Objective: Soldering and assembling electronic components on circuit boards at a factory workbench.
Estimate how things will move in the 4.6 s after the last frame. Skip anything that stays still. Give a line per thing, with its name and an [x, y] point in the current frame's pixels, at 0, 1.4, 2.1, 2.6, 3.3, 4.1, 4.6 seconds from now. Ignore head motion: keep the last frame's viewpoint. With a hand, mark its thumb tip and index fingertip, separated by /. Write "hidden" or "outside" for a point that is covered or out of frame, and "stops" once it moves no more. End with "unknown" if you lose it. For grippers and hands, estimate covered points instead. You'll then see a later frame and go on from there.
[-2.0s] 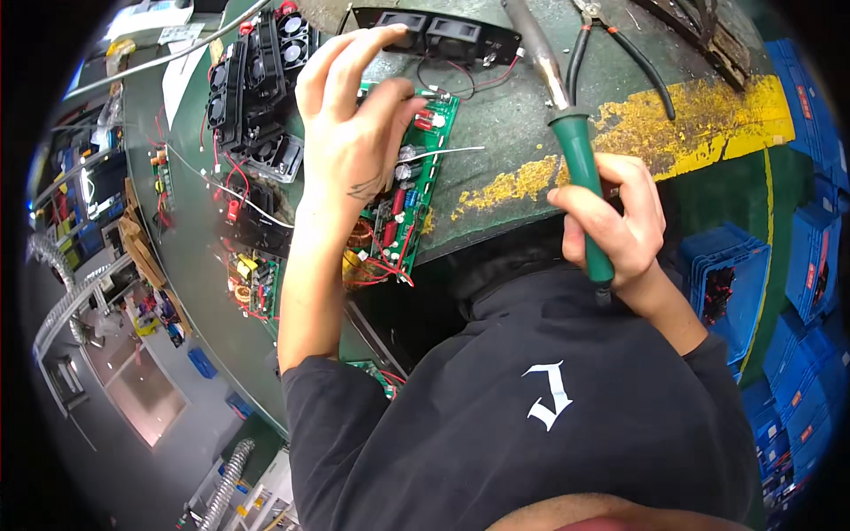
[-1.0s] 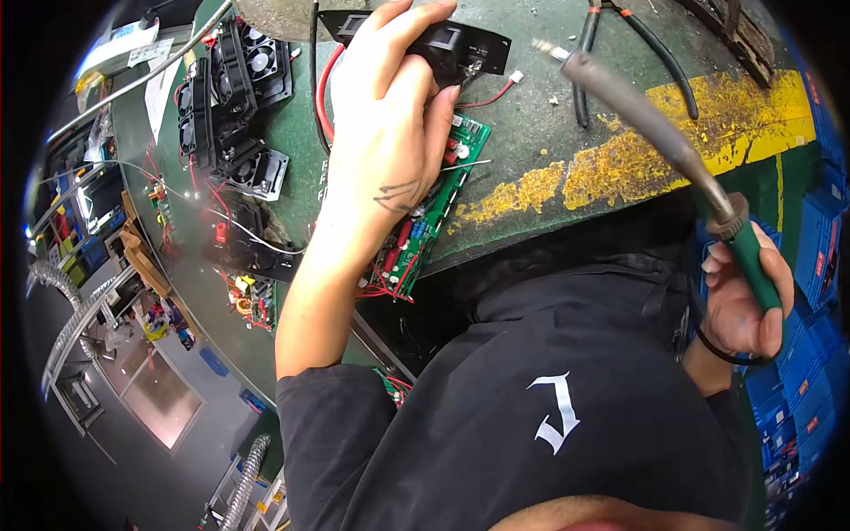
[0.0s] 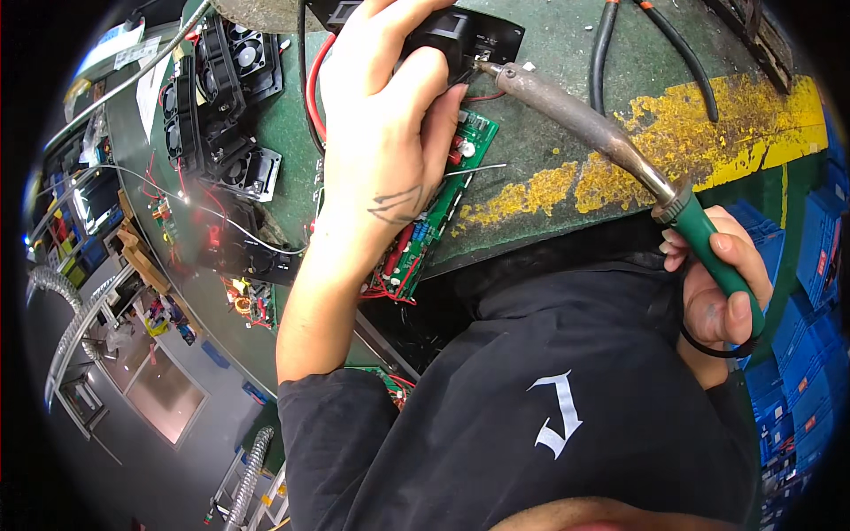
green-handled soldering iron: [660, 190] [656, 188] [655, 194] [654, 194] [656, 189] [694, 195] [713, 190]
left hand: [484, 76]/[442, 79] [463, 91]/[438, 88] [455, 94]/[436, 92] stops
right hand: [747, 312]/[713, 229] [732, 312]/[704, 233] [723, 320]/[699, 242] [724, 318]/[698, 241] [729, 299]/[699, 228] [758, 311]/[736, 240] [770, 307]/[754, 233]

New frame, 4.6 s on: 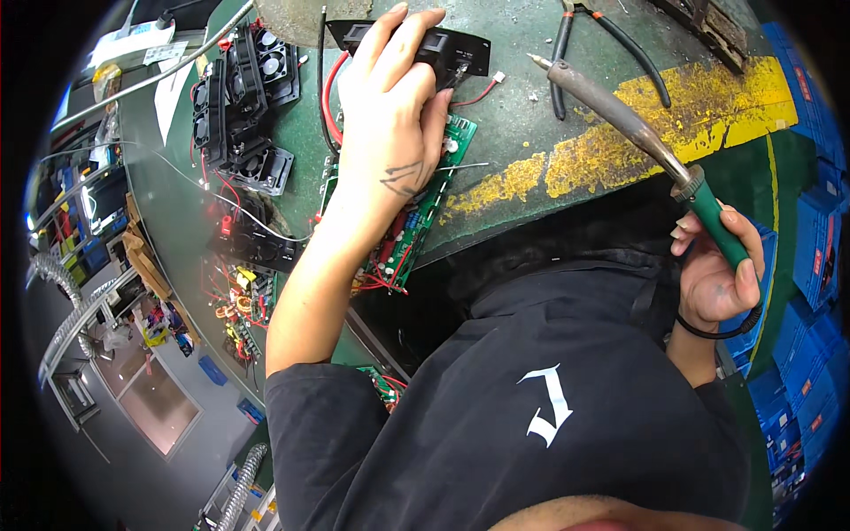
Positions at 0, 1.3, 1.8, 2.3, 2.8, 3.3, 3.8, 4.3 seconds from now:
green-handled soldering iron: [679, 173] [701, 155] [711, 154] [652, 216] [622, 194] [631, 190] [623, 191] [619, 195]
black dual-fan panel: [412, 46] [420, 43] [423, 56] [430, 69] [425, 72] [444, 58] [444, 62] [440, 66]
left hand: [444, 98]/[428, 94] [419, 99]/[408, 88] [459, 110]/[439, 105] [467, 119]/[436, 119] [472, 92]/[445, 91] [490, 113]/[447, 112] [487, 112]/[453, 111] [482, 114]/[449, 108]
right hand: [751, 274]/[723, 206] [768, 259]/[741, 188] [776, 264]/[752, 194] [728, 312]/[701, 258] [702, 290]/[671, 233] [710, 292]/[676, 229] [695, 283]/[668, 234] [692, 283]/[664, 237]

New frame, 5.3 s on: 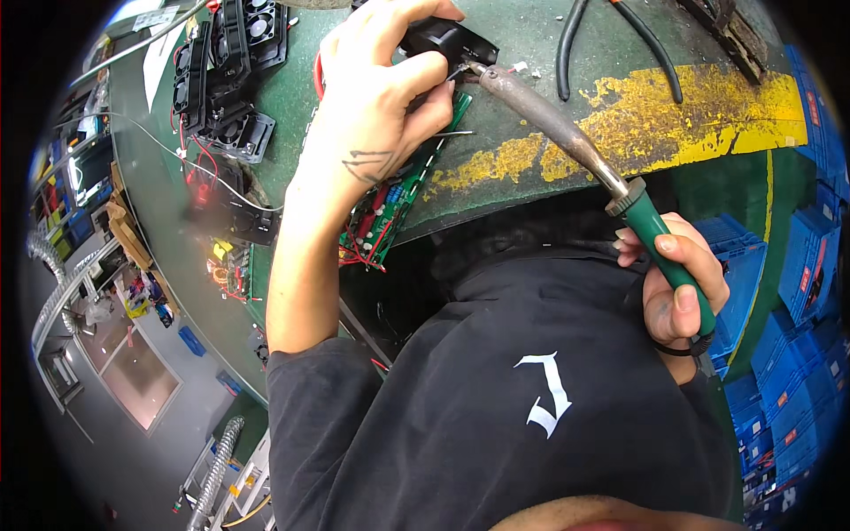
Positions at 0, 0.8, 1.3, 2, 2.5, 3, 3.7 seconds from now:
green-handled soldering iron: [616, 187] [679, 215] [719, 200] [732, 202] [729, 202] [733, 206] [734, 209]
black dual-fan panel: [428, 33] [433, 35] [446, 25] [430, 33] stops
left hand: [463, 74]/[442, 68] [471, 71]/[448, 67] [482, 75]/[465, 67] [437, 92]/[429, 79] [467, 77]/[440, 72] [446, 81]/[428, 80] [441, 84]/[433, 79]
right hand: [685, 296]/[658, 234] [736, 340]/[724, 274] [766, 326]/[758, 257] [771, 333]/[771, 261] [770, 334]/[771, 266] [770, 342]/[770, 271] [770, 344]/[769, 276]

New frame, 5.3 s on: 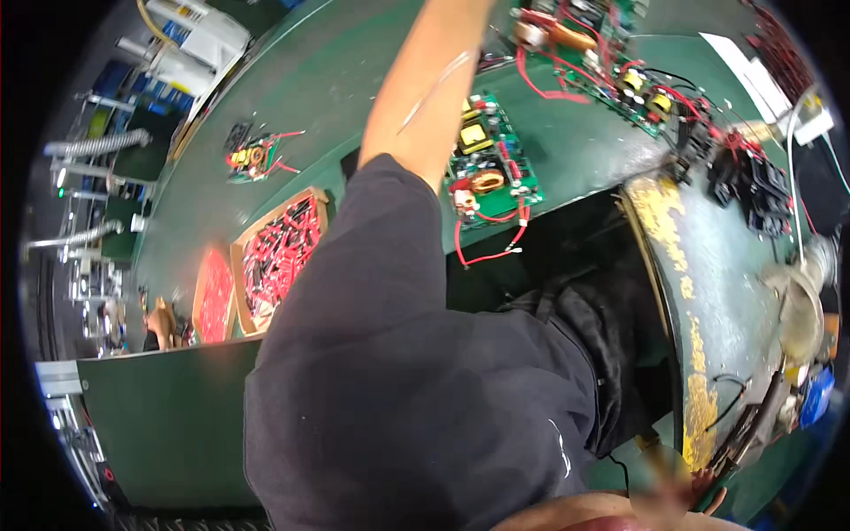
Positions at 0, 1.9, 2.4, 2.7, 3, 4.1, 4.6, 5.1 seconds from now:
green-handled soldering iron: hidden [752, 366] [731, 420] [703, 478] [682, 502] [699, 482] [693, 496] [701, 474]
green circuit board with wires: [252, 158] [241, 183] [252, 26] [682, 27] [801, 357] [693, 241] stops
black dual-fan panel: [239, 135] hidden [362, 14] [751, 205] [786, 394] [747, 333] stops
silver solder wire: [432, 90] [432, 90] [432, 90] hidden hidden hidden [531, 62] [590, 13]
left hand: outside [237, 156]/[234, 163] [185, 28]/[203, 11] outside [804, 321]/[812, 290] [696, 154]/[713, 160] [511, 24]/[529, 27] [540, 4]/[548, 2]

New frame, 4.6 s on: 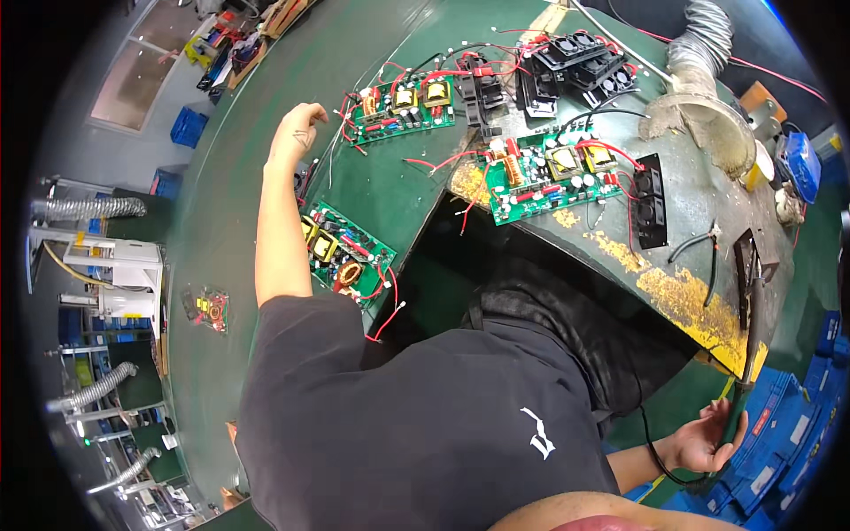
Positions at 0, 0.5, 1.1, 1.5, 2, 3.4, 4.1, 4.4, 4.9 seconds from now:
green-handled soldering iron: [748, 365] [737, 344] [755, 368] [755, 343] [753, 273] [679, 331] [664, 336] stops
silver solder wire: [332, 149] [326, 86] [508, 135] hidden hidden [475, 156] [488, 152] [483, 169] [478, 172]
left hand: [306, 126]/[320, 117] [301, 103]/[308, 93] [509, 118]/[526, 118] [541, 143]/[556, 133] [562, 242]/[580, 235] [583, 219]/[592, 211] [587, 223]/[602, 214] [592, 230]/[610, 220] [595, 230]/[612, 219]
right hand: [725, 451]/[745, 409] [727, 424]/[740, 380] [743, 443]/[751, 400] [750, 414]/[754, 374] [771, 329]/[755, 299] [694, 397]/[689, 363] [681, 397]/[678, 359] [676, 390]/[673, 356] [671, 391]/[670, 356]

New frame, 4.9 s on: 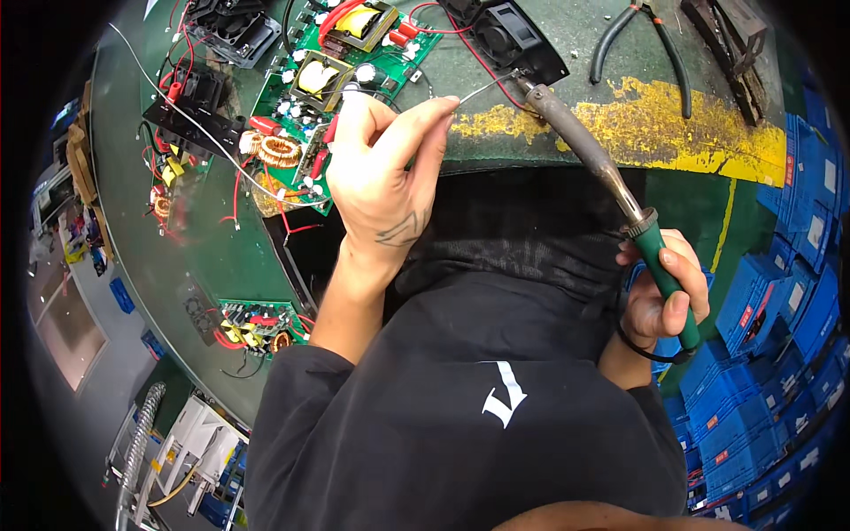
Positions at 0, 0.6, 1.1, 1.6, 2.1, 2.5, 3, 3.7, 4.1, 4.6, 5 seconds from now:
green-handled soldering iron: [634, 212] [632, 208] [632, 212] [646, 224] [637, 222] [637, 220] [645, 228] [785, 214] [789, 149] [755, 65] [756, 64]
black dual-fan panel: [507, 32] [507, 32] [507, 32] [507, 32] [507, 32] [507, 32] [507, 32] [507, 32] [502, 28] [506, 17] [513, 14]
silver solder wire: [263, 190] [269, 190] [270, 190] [271, 200] [274, 192] [277, 194] [268, 193] outside outside outside outside
left hand: [444, 121]/[451, 95] [446, 121]/[451, 95] [451, 119]/[456, 93] [449, 123]/[454, 97] [457, 116]/[458, 95] [461, 110]/[469, 87] [435, 105]/[440, 80] [438, 4]/outside [462, 30]/outside [473, 16]/outside outside
right hand: [681, 303]/[663, 247] [682, 303]/[665, 245] [680, 304]/[665, 246] [689, 314]/[675, 265] [678, 312]/[664, 262] [679, 308]/[666, 257] [688, 322]/[676, 264] [794, 295]/[790, 242] [813, 217]/[801, 171] [794, 119]/[770, 78] [765, 133]/[749, 99]

